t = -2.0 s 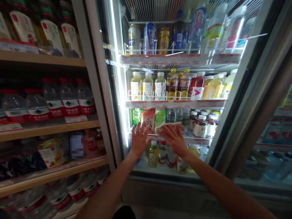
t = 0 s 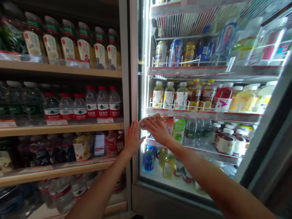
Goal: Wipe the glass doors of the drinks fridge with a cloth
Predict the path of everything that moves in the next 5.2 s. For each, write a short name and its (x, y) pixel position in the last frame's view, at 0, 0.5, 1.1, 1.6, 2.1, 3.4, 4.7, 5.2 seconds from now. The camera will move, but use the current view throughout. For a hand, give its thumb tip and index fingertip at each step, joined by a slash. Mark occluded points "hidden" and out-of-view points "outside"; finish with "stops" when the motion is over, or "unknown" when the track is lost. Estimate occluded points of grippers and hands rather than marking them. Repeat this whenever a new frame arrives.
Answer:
off-white wiping cloth: (151, 122) (174, 100) (202, 122) hidden hidden (240, 87) outside outside
left hand: (143, 134)/(139, 121) (156, 128)/(151, 116) (181, 127)/(179, 116) (189, 126)/(188, 114) (188, 126)/(187, 115) (187, 126)/(187, 114) (171, 70)/(174, 58) (168, 67)/(163, 52)
right hand: (150, 124)/(142, 120) (168, 116)/(162, 108) (197, 127)/(192, 119) unknown

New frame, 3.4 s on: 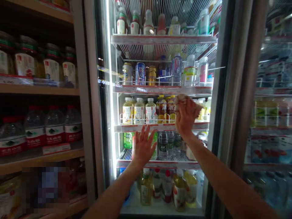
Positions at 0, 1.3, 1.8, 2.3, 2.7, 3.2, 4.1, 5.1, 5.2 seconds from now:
off-white wiping cloth: (188, 105) (205, 58) (168, 42) (118, 72) (125, 99) (152, 83) hidden (130, 86) (121, 83)
left hand: (156, 142)/(155, 131) (135, 91)/(136, 81) (132, 88)/(126, 76) (129, 113)/(126, 104) (132, 101)/(124, 93) (153, 87)/(153, 80) unknown
right hand: (176, 117)/(176, 106) (186, 66)/(188, 55) (159, 48)/(162, 42) (115, 77)/(114, 71) (131, 109)/(125, 93) (181, 92)/(181, 81) (181, 93)/(181, 82) (182, 95)/(180, 85) (182, 95)/(180, 85)

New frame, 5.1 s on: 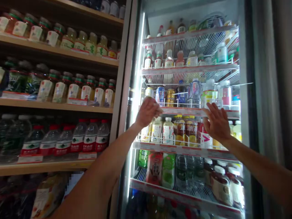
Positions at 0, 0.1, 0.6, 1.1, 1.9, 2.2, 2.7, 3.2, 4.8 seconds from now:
off-white wiping cloth: (152, 107) (145, 105) (166, 123) (149, 108) (153, 125) (145, 114) (147, 69) (165, 13) (280, 6)
framed glass fridge door: (185, 113) (185, 113) (185, 113) (185, 113) (185, 113) (185, 113) (185, 113) (185, 113) (216, 96)
left hand: (160, 115)/(164, 110) (155, 112)/(158, 105) (160, 122)/(164, 116) (158, 116)/(161, 109) (157, 133)/(159, 126) (157, 123)/(157, 115) (155, 70)/(150, 63) (179, 12)/(175, 12) unknown

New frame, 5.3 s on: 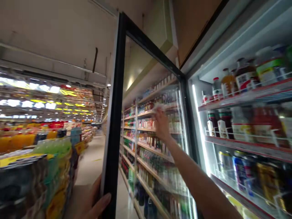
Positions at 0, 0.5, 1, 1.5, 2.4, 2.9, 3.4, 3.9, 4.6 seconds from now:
off-white wiping cloth: (159, 111) (172, 109) (155, 127) (158, 132) (143, 117) (150, 135) (139, 138) (174, 124) (164, 135)
framed glass fridge door: (153, 173) (163, 157) (185, 174) stops
left hand: (109, 188)/(110, 171) (115, 156)/(102, 147) (140, 143)/(134, 133) (165, 140)/(161, 131) (146, 121)/(144, 111) (148, 135)/(150, 126) (139, 140)/(137, 129) (142, 151)/(139, 137) (143, 152)/(138, 140)
right hand: (157, 120)/(154, 113) (163, 115)/(163, 109) (160, 132)/(157, 125) (156, 150)/(152, 140) (169, 146)/(171, 137) (169, 146)/(170, 137) (167, 146)/(168, 136) (171, 130)/(169, 124) (165, 142)/(162, 136)

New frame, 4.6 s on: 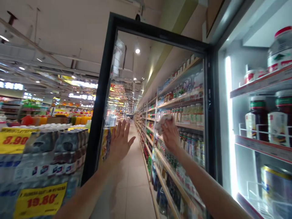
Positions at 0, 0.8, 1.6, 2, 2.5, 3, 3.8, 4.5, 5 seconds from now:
off-white wiping cloth: (165, 123) (176, 137) (183, 138) (175, 136) (164, 150) (160, 159) (122, 177) (130, 138) (160, 140)
left hand: (134, 137)/(129, 124) (135, 144)/(130, 130) (135, 145)/(131, 132) (134, 149)/(131, 134) (130, 165)/(128, 151) (129, 163)/(128, 149) (102, 169)/(105, 155) (111, 161)/(107, 147) (126, 154)/(123, 140)
right hand: (165, 133)/(162, 125) (169, 144)/(169, 134) (172, 145)/(175, 135) (164, 144)/(167, 134) (165, 155)/(163, 145) (160, 166)/(154, 155) (123, 184)/(112, 179) (128, 152)/(122, 142) (158, 145)/(154, 135)

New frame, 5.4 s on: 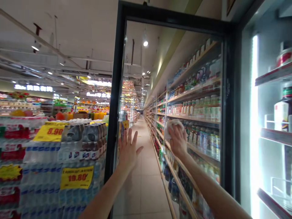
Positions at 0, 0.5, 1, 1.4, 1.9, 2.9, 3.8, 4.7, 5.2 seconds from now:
off-white wiping cloth: (175, 130) (208, 116) (171, 108) (185, 102) (158, 108) (139, 96) (144, 137) (150, 112) (158, 111)
left hand: (141, 144)/(137, 132) (140, 143)/(136, 131) (140, 139)/(138, 126) (141, 138)/(139, 123) (143, 132)/(139, 119) (148, 105)/(145, 94) (143, 137)/(149, 129) (153, 121)/(154, 110) (157, 115)/(161, 105)
right hand: (172, 136)/(169, 126) (196, 120)/(202, 112) (170, 115)/(167, 105) (178, 109)/(179, 99) (157, 114)/(156, 104) (178, 123)/(180, 113) stops

